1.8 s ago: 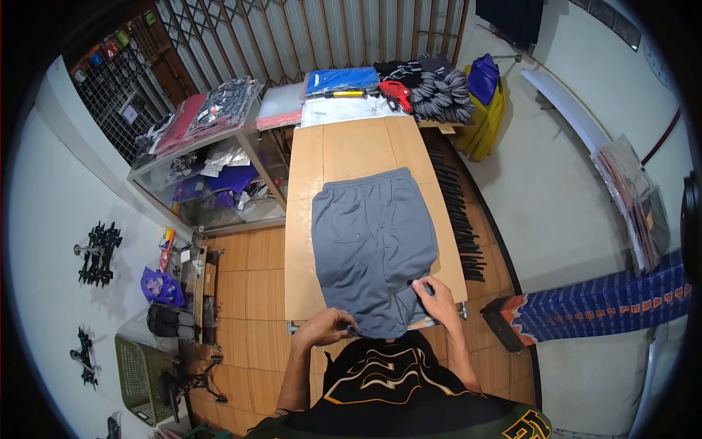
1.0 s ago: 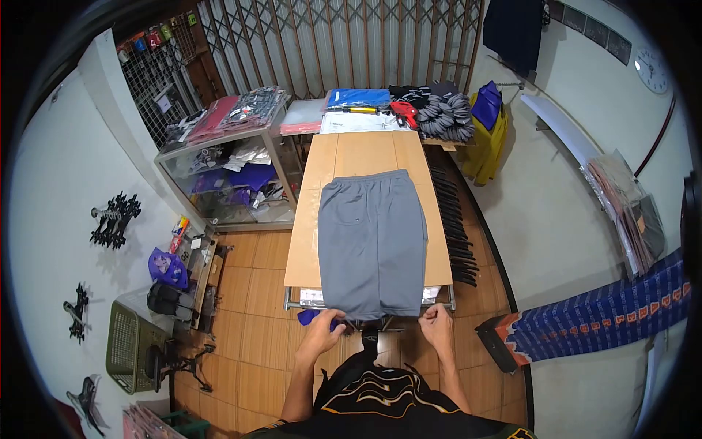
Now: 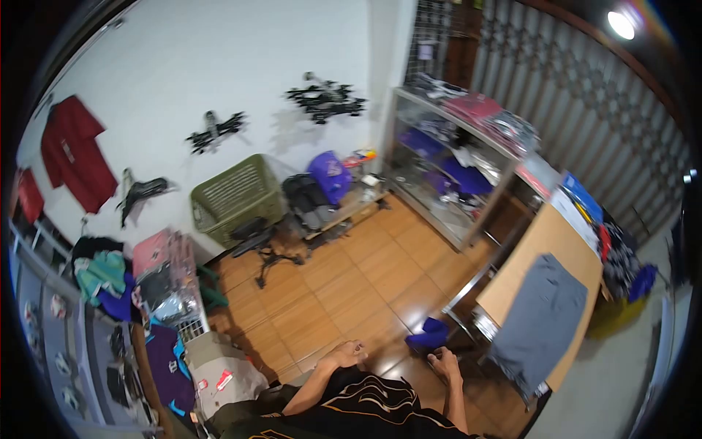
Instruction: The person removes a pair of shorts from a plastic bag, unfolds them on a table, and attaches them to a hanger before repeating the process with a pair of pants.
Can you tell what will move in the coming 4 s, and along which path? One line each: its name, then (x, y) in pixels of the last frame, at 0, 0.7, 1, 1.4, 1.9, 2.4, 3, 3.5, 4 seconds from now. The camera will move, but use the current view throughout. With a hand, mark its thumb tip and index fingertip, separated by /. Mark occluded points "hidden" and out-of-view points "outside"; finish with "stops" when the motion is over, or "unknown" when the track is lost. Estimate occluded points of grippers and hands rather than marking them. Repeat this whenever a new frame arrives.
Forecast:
black clip hanger: hidden (217, 138) (217, 138) (217, 138) (217, 138) (221, 133) (235, 149) (330, 288) (383, 361)
left hand: (365, 355)/(362, 346) (281, 292)/(278, 289) (260, 247)/(259, 244) (223, 191)/(222, 190) (191, 156)/(184, 154) (196, 145)/(198, 144) (214, 153)/(218, 155) (300, 246)/(305, 249) (388, 310)/(391, 315)
right hand: (429, 356)/(436, 352) (332, 285)/(339, 279) (308, 236)/(313, 234) (257, 178)/(259, 180) (229, 135)/(233, 139) (229, 128)/(228, 131) (272, 169)/(272, 171) (372, 345)/(380, 343) (393, 405)/(386, 401)

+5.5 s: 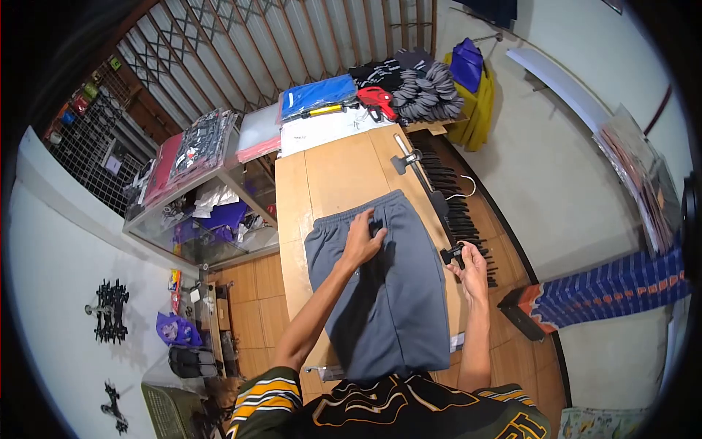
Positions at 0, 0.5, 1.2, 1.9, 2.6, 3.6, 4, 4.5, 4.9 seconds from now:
black clip hanger: (435, 201) (423, 170) (361, 161) (360, 176) (354, 198) stops
left hand: (384, 231)/(371, 209) (396, 209)/(379, 196) (395, 214)/(383, 195) (396, 213)/(386, 197) (395, 213)/(384, 199) (326, 225)/(316, 231) (320, 221)/(319, 227) stops
right hand: (465, 246)/(457, 243) (456, 206)/(447, 205) (399, 173)/(395, 176) (403, 179)/(400, 183) (398, 184)/(398, 185) (313, 206)/(320, 200) (310, 197)/(320, 205) (312, 196)/(317, 196) (312, 198)/(318, 197)

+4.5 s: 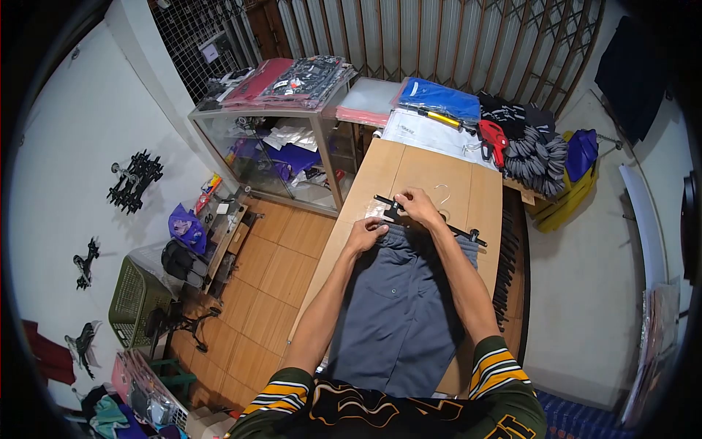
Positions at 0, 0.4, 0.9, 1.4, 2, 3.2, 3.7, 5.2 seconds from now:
grey shorts: (401, 305) (402, 305) (404, 305) (406, 305) (405, 304) (395, 344) (370, 438) hidden
black clip hanger: (435, 223) (436, 223) (438, 227) (438, 228) (438, 234) (431, 283) outside hidden
left hand: (387, 227)/(384, 222) (386, 227)/(385, 223) (384, 224)/(381, 223) (386, 224)/(378, 223) (382, 219)/(379, 219) (362, 276)/(365, 260) (321, 417)/(326, 409) unknown
right hand: (396, 196)/(399, 198) (396, 199)/(401, 200) (397, 202)/(402, 206) (399, 202)/(404, 205) (396, 209)/(402, 212) (478, 317)/(482, 306) outside unknown

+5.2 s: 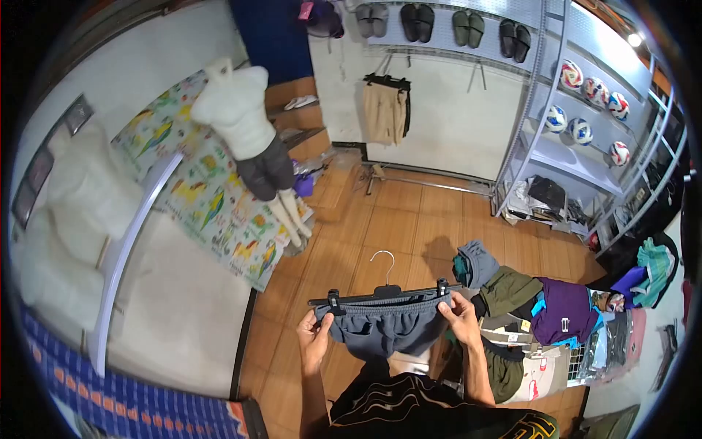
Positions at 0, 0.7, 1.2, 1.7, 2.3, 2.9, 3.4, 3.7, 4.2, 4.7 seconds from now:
grey shorts: (386, 327) (378, 166) (378, 120) (380, 104) (379, 95) (383, 109) stops
black clip hanger: (387, 293) (381, 146) (379, 103) (383, 87) (382, 85) stops
left hand: (330, 314)/(329, 309) (343, 150)/(344, 150) (350, 108)/(349, 111) (360, 86)/(359, 89) (362, 83)/(361, 87) (360, 117)/(356, 122) (343, 178)/(344, 181) (367, 174)/(368, 177) (368, 205)/(370, 211) (363, 291)/(369, 295)
right hand: (439, 304)/(439, 299) (413, 159)/(415, 157) (405, 108)/(406, 109) (401, 92)/(405, 95) (397, 87)/(401, 91) (405, 119)/(410, 123) (424, 170)/(423, 172) (425, 165)/(425, 167) (413, 181)/(414, 182) (365, 202)/(368, 203)

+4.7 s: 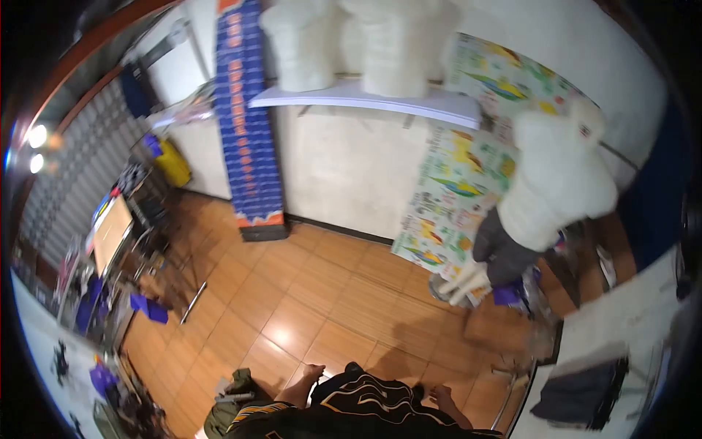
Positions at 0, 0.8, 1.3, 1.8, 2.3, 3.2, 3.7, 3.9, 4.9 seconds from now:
beige pants in clear plastic bag: (189, 108) (189, 108) (189, 108) (189, 108) (189, 108) (189, 108) (189, 108) (192, 99) (174, 120)
left hand: (326, 364)/(324, 369) (267, 355)/(271, 360) (243, 316)/(247, 318) (193, 267)/(194, 269) (178, 206)/(175, 209) (168, 117)/(167, 120) (181, 104)/(180, 101) (183, 105)/(181, 101) (162, 120)/(162, 121)
right hand: (433, 384)/(433, 386) (350, 284)/(353, 288) (290, 242)/(292, 245) (258, 229)/(261, 234) (233, 198)/(233, 199) (180, 113)/(182, 110) (180, 101)/(185, 96) (184, 100)/(189, 95) (173, 121)/(174, 116)

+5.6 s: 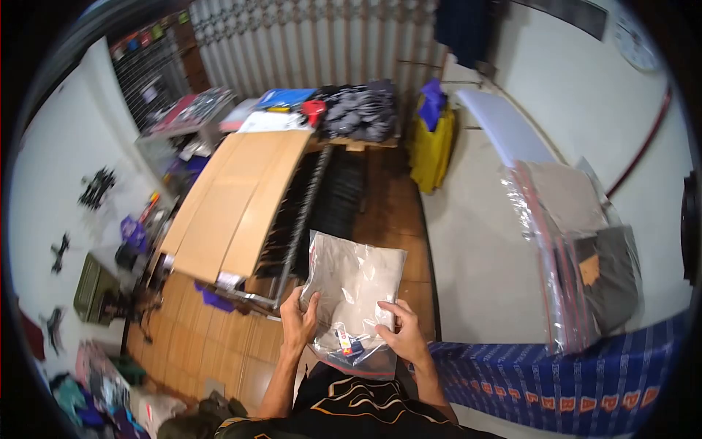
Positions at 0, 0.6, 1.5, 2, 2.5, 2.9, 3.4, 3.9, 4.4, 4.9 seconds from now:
beige pants in clear plastic bag: (353, 296) (214, 309) (209, 233) (221, 204) stops
left hand: (315, 295)/(312, 290) (179, 309)/(180, 306) (180, 241)/(180, 235) (193, 211)/(192, 206) (191, 214)/(190, 208) (193, 235)/(193, 223) (208, 245)/(211, 236) stops
right hand: (379, 325)/(380, 304) (232, 327)/(228, 308) (216, 250)/(222, 237) (223, 216)/(231, 205) (216, 233)/(233, 230) (218, 250)/(229, 250) (214, 246)/(226, 246) (215, 248)/(226, 247) (216, 247)/(217, 249) (217, 246)/(219, 250)

